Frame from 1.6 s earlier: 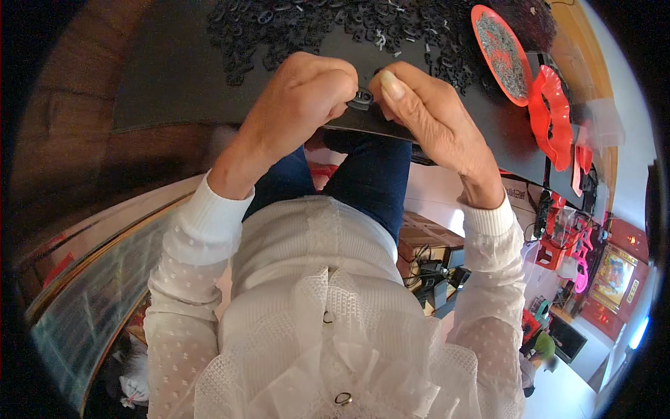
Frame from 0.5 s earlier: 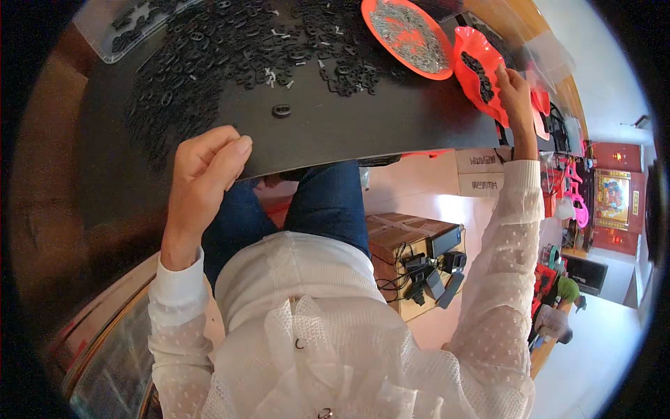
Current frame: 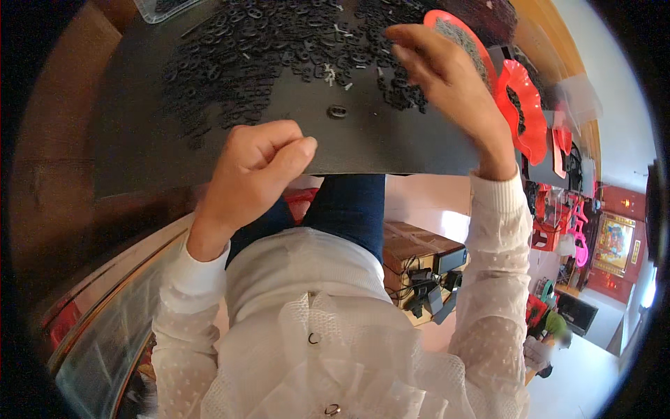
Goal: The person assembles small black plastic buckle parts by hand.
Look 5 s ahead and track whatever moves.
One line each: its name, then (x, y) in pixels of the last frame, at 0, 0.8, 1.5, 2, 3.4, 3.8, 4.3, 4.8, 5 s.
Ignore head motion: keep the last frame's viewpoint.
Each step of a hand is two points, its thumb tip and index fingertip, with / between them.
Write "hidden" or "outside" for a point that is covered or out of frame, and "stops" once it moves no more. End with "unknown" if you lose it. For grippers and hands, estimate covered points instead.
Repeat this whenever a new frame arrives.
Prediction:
black plastic buckle insert: hidden hidden hidden (302, 89) (310, 150) (310, 148) (309, 152) stops
left hand: (307, 143)/(288, 169) (313, 156)/(286, 173) (314, 155)/(291, 176) (302, 137)/(292, 163) (294, 151)/(290, 164) (298, 150)/(289, 159) (299, 152)/(288, 164) stops
right hand: (401, 48)/(394, 32) (341, 24)/(337, 16) (320, 84)/(323, 72) (311, 92)/(309, 88) (357, 114)/(349, 100) (370, 42)/(360, 29) (375, 42)/(359, 26) (383, 43)/(370, 32) (379, 32)/(371, 24)

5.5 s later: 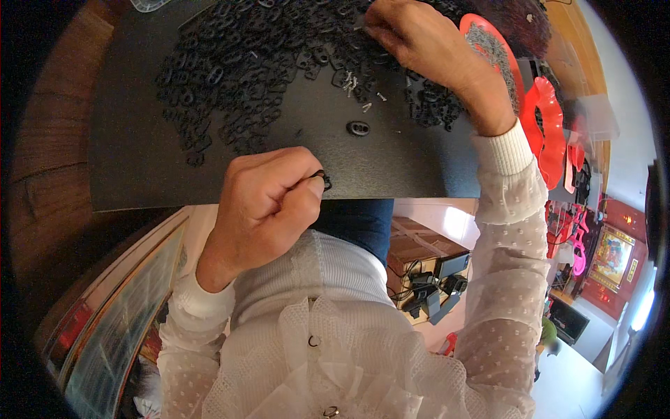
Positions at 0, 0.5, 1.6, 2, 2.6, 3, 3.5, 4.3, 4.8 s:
black plastic buckle insert: (323, 180) (317, 170) (302, 144) (303, 140) (309, 154) (317, 157) (318, 161) (319, 166) (321, 171)
small metal spring: (358, 28) hidden hidden (335, 140) hidden hidden hidden (323, 162) (330, 164)
left hand: (311, 181)/(300, 189) (306, 171)/(300, 183) (283, 148)/(320, 133) (283, 144)/(323, 129) (299, 159)/(297, 180) (301, 158)/(300, 182) (302, 160)/(293, 184) (307, 169)/(300, 184) (310, 173)/(298, 185)
right hand: (384, 27)/(386, 23) (394, 29)/(400, 26) (351, 137)/(323, 114) (341, 131)/(349, 127) (314, 144)/(346, 150) (315, 149)/(344, 153) (315, 149)/(346, 155) (323, 159)/(342, 160) (316, 160)/(334, 160)

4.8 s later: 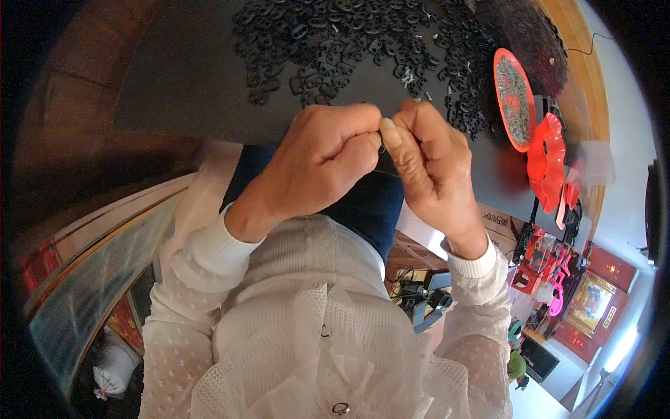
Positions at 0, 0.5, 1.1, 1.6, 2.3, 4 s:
black oval buckle housing: hidden hidden hidden (386, 55) (383, 75) (409, 127)
left hand: (371, 141)/(354, 151) (373, 138)/(358, 152) (371, 144)/(355, 157) (370, 145)/(353, 154) (369, 134)/(361, 147) (374, 123)/(357, 146)
right hand: (385, 129)/(396, 135) (402, 42)/(406, 38) (406, 59)/(396, 43) (394, 62)/(390, 45) (394, 76)/(387, 71) (416, 108)/(419, 147)

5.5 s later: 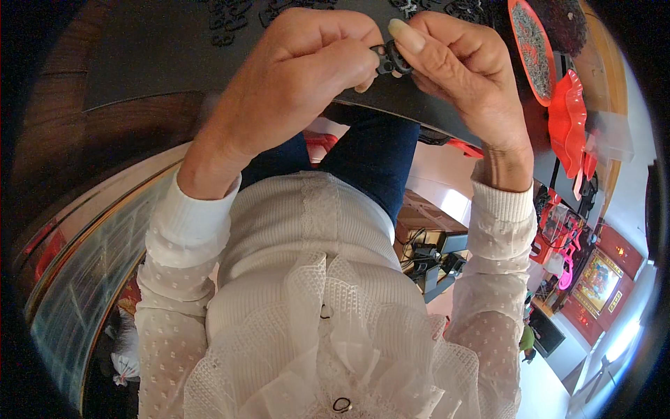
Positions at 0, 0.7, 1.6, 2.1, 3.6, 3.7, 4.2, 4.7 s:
black plastic buckle insert: (382, 59) (387, 41) (387, 68) hidden hidden hidden hidden hidden
black oval buckle housing: (399, 57) (398, 34) (396, 67) (383, 79) (366, 79) (361, 78) (590, 120) hidden
left hand: (367, 56)/(353, 77) (354, 27)/(358, 39) (376, 55)/(359, 80) (375, 79)/(345, 79) (354, 64)/(325, 88) (346, 65)/(315, 88) (361, 59)/(317, 94) (368, 72)/(326, 93)
right hand: (406, 37)/(401, 65) (373, 64)/(397, 31) (383, 92)/(400, 52) (363, 99)/(401, 80) (366, 102)/(380, 79) (365, 101)/(379, 79) (596, 125)/(587, 120) (522, 63)/(522, 47)

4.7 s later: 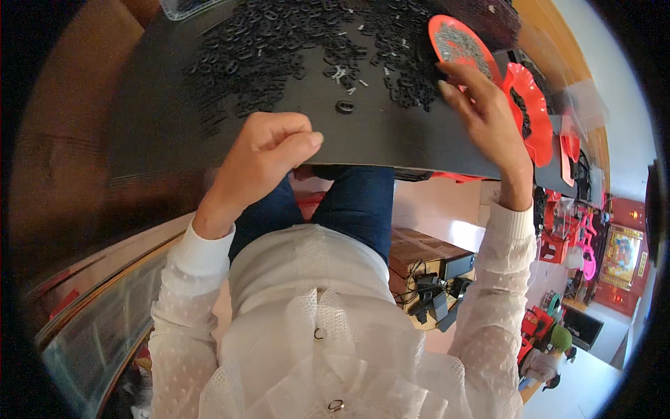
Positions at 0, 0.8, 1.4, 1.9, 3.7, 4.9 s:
black oval buckle housing: hidden (297, 16) (290, 38) (319, 76) stops
left hand: (315, 136)/(290, 157) (331, 150)/(307, 170) (330, 151)/(297, 166) (329, 149)/(308, 170) (322, 149)/(294, 161) (322, 147)/(297, 158)
right hand: (449, 82)/(449, 67) (329, 32)/(317, 15) (325, 46)/(304, 27) (317, 37)/(312, 26) (383, 24)/(379, 16) (401, 34)/(399, 29)

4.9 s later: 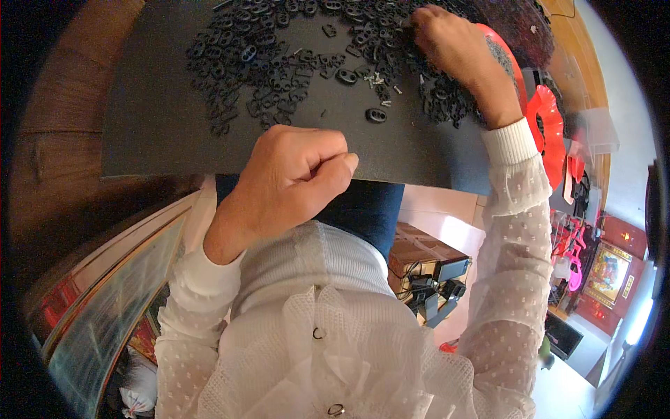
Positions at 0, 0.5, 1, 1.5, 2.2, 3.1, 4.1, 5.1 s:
black plastic buckle insert: hidden (334, 106) (322, 110) (330, 124) (340, 128) (336, 124) (311, 106) (330, 114)
small metal spring: hidden hidden hidden hidden hidden hidden (326, 104) (341, 96)
left hand: (345, 163)/(315, 172) (332, 127)/(337, 135) (326, 119)/(329, 130) (324, 133)/(326, 142) (327, 129)/(325, 142) (323, 134)/(318, 144) (293, 105)/(311, 113) (313, 117)/(326, 123)
right hand: (433, 35)/(432, 30) (361, 127)/(349, 103) (352, 137)/(335, 105) (339, 124)/(355, 120) (327, 36)/(305, 27) (327, 36)/(325, 23) (347, 112)/(339, 96) (351, 85)/(340, 89)

